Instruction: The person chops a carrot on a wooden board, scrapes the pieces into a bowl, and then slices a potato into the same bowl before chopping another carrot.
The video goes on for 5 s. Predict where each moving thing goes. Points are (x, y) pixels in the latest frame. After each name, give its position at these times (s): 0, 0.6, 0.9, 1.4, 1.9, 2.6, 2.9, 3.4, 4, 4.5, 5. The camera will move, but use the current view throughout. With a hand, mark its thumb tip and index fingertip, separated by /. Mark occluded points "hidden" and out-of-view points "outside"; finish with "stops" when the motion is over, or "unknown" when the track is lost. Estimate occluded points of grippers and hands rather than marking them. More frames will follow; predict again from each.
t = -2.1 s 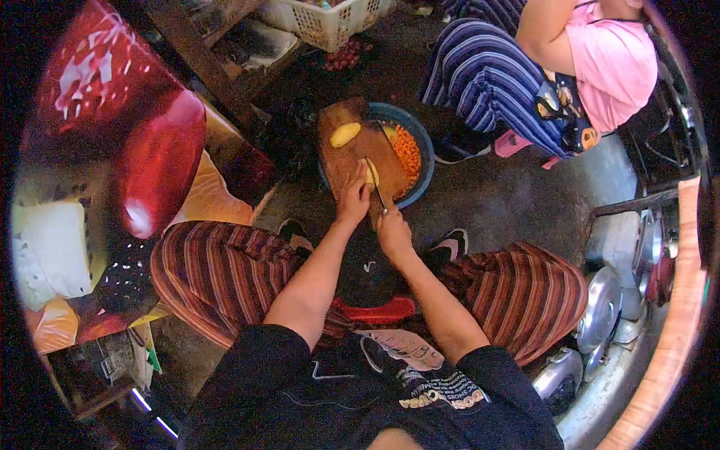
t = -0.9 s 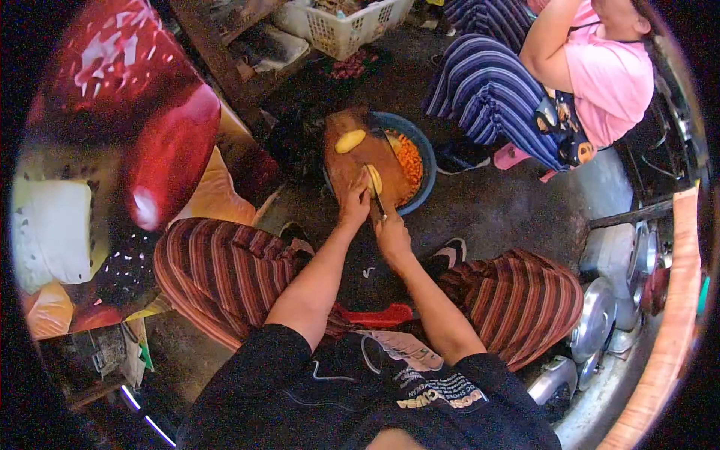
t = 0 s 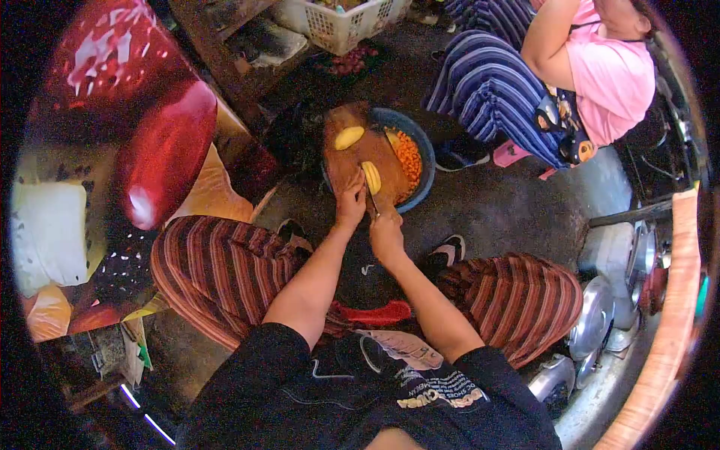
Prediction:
kitchen knife: (371, 197) (377, 191) (404, 182) (400, 182) (399, 179) (392, 183) (394, 179) (389, 179) (384, 179) (382, 180) (374, 181)
left hand: (364, 187)/(363, 171) (368, 185)/(362, 173) (380, 180)/(361, 163) (373, 181)/(376, 164) (370, 179)/(374, 164) (366, 178)/(367, 165) (365, 178)/(366, 167) (363, 179)/(364, 166) stops
right hand: (378, 218)/(386, 214) (383, 216)/(392, 210) (406, 207)/(415, 210) (403, 209)/(413, 210) (399, 202)/(409, 204) (396, 207)/(406, 207) (395, 202)/(403, 201) (391, 201)/(399, 201) (389, 205)/(398, 205) (388, 203)/(395, 207) (380, 204)/(388, 206)

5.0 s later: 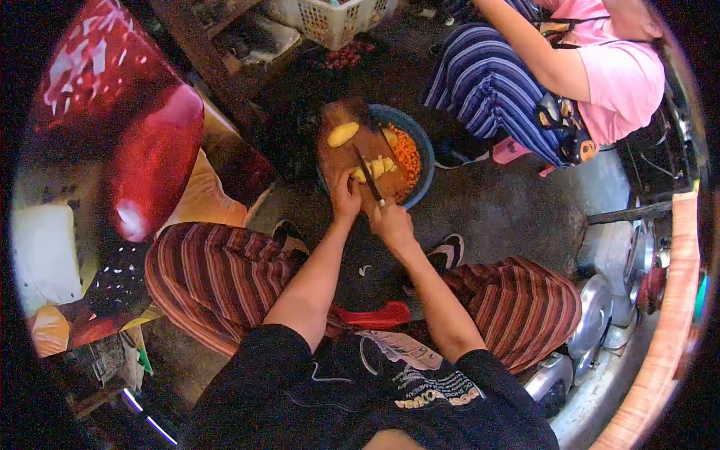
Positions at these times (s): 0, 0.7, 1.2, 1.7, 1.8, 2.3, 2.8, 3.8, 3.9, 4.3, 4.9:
kitchen knife: (370, 182) (367, 190) (363, 200) (413, 169) (409, 177) (384, 178) (381, 186) (378, 182) (376, 182) (373, 180) (372, 200)
peeled potato half: (343, 134) (343, 134) (343, 134) (349, 143) (356, 153) (360, 165) (360, 166) (363, 166) stops
left hand: (355, 180)/(351, 171) (353, 178)/(350, 171) (339, 155)/(336, 144) (353, 150)/(347, 131) (361, 161)/(356, 139) (364, 161)/(355, 149) (365, 161)/(355, 151) (362, 160)/(356, 150) (360, 162)/(354, 151) (359, 162)/(354, 152) (361, 160)/(367, 146)
right hand: (377, 206)/(385, 208) (374, 212)/(384, 208) (375, 217)/(381, 206) (413, 193)/(421, 195) (413, 197)/(423, 197) (389, 204)/(399, 207) (385, 208)/(394, 211) (382, 206)/(392, 211) (381, 205)/(391, 211) (375, 203)/(384, 209) (371, 217)/(380, 214)

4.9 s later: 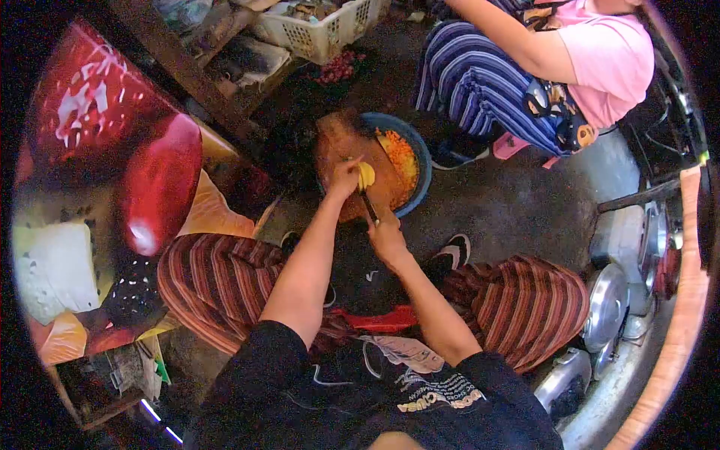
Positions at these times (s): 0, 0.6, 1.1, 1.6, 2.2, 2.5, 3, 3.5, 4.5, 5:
kitchen knife: (369, 206) (401, 197) (382, 204) (377, 194) (373, 191) (370, 192) (369, 189) (367, 190) (366, 193) (369, 197)
left hand: (358, 168)/(362, 154) (363, 169)/(355, 159) (361, 191)/(353, 165) (358, 189)/(357, 168) (357, 189)/(356, 169) (361, 184)/(357, 167) (356, 188)/(353, 173) (354, 189)/(353, 171) (355, 187)/(352, 174) (357, 185)/(358, 168)
right hand: (370, 222)/(378, 219) (415, 225)/(422, 238) (384, 221)/(395, 223) (383, 215)/(394, 216) (380, 212)/(392, 214) (376, 212)/(386, 215) (378, 213)/(389, 215) (375, 212)/(384, 215) (374, 213)/(384, 214) (374, 214)/(386, 207)

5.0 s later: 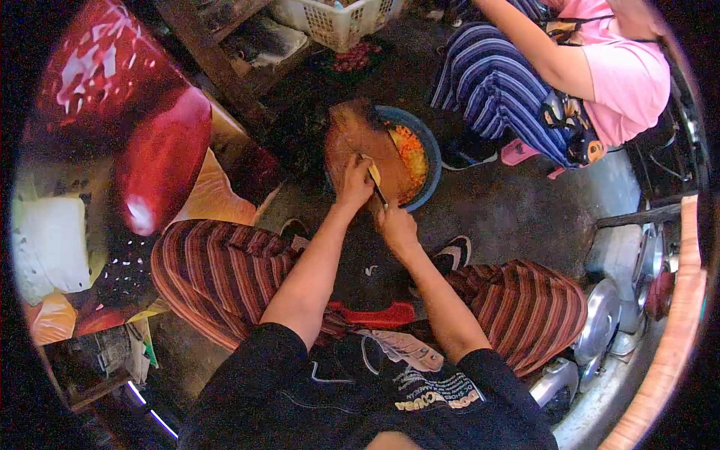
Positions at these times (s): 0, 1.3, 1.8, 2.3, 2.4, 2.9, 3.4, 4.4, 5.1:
kitchen knife: (378, 191) (372, 193) (385, 178) (410, 175) (407, 175) (402, 174) (399, 173) (393, 175) (381, 174)
left hand: (366, 178)/(369, 160) (359, 178)/(358, 174) (369, 171)/(359, 165) (379, 174)/(373, 156) (376, 176)/(374, 158) (373, 174)/(374, 157) (371, 176)/(372, 158) (365, 175)/(364, 166) (365, 176)/(363, 168)
right hand: (381, 209)/(394, 202) (376, 213)/(385, 212) (391, 203)/(399, 206) (414, 201)/(422, 204) (412, 202)/(420, 205) (408, 203)/(417, 203) (402, 198)/(410, 198) (397, 199)/(405, 199) (390, 201)/(399, 203)

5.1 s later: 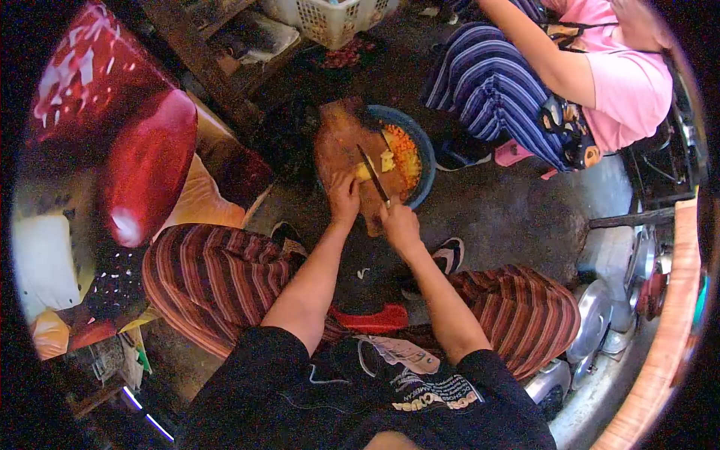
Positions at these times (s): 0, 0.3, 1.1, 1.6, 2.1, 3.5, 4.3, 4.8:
kitchen knife: (375, 178) (379, 176) (365, 182) (363, 182) (360, 184) (435, 205) (409, 147) (417, 119)
wooden cutting board: (358, 161) (358, 161) (358, 161) (358, 161) (358, 161) (359, 165) (372, 134) (382, 112)
left hand: (358, 179)/(355, 171) (353, 181)/(353, 173) (351, 181)/(349, 172) (350, 180)/(348, 172) (347, 180)/(346, 173) (334, 193)/(326, 197) (342, 135)/(354, 141) (386, 161)/(377, 128)
right hand: (383, 205)/(393, 207) (385, 199)/(392, 199) (374, 207)/(382, 210) (374, 208)/(382, 213) (368, 210)/(376, 211) (444, 208)/(444, 226) (406, 185)/(422, 180) (425, 154)/(438, 160)

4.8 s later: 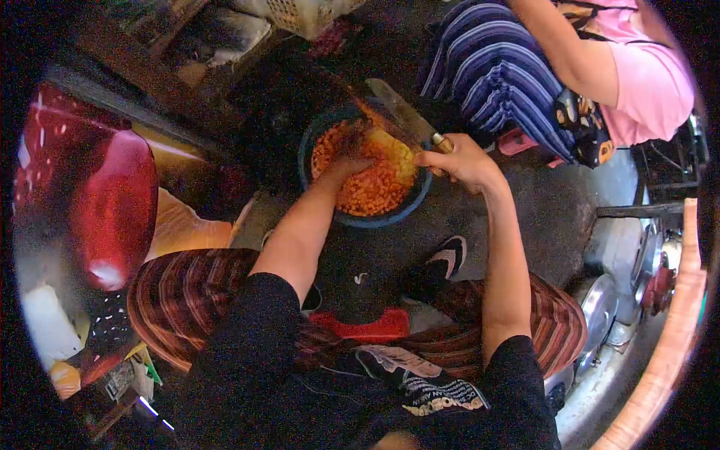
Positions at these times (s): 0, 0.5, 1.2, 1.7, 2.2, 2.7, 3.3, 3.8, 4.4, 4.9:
kitchen knife: (411, 118) (407, 122) (413, 121) (409, 120) (412, 127) (415, 158) (373, 203) (378, 178) (357, 193) (352, 191)
wooden cutting board: (369, 109) (371, 112) (377, 110) (365, 107) (366, 106) (363, 132) (352, 156) stops
whole peeled potato: hidden hidden hidden (375, 141) (353, 147) (315, 159) (350, 165) (349, 171) stops
left hand: (379, 159)/(368, 122) (388, 175)/(374, 161) (350, 164)/(348, 152) (384, 154)/(370, 120) (361, 155)/(348, 135) (319, 160)/(313, 143) (345, 175)/(364, 156) (347, 171)/(334, 158) (349, 171)/(333, 166) (349, 170)/(337, 165)
right hand: (421, 161)/(437, 166) (418, 164)/(432, 166) (424, 164)/(438, 169) (420, 162)/(435, 164) (423, 171)/(432, 172) (409, 194)/(431, 169) (365, 237)/(394, 220) (382, 211)/(393, 201) (362, 227)/(377, 230) (353, 217)/(367, 219)

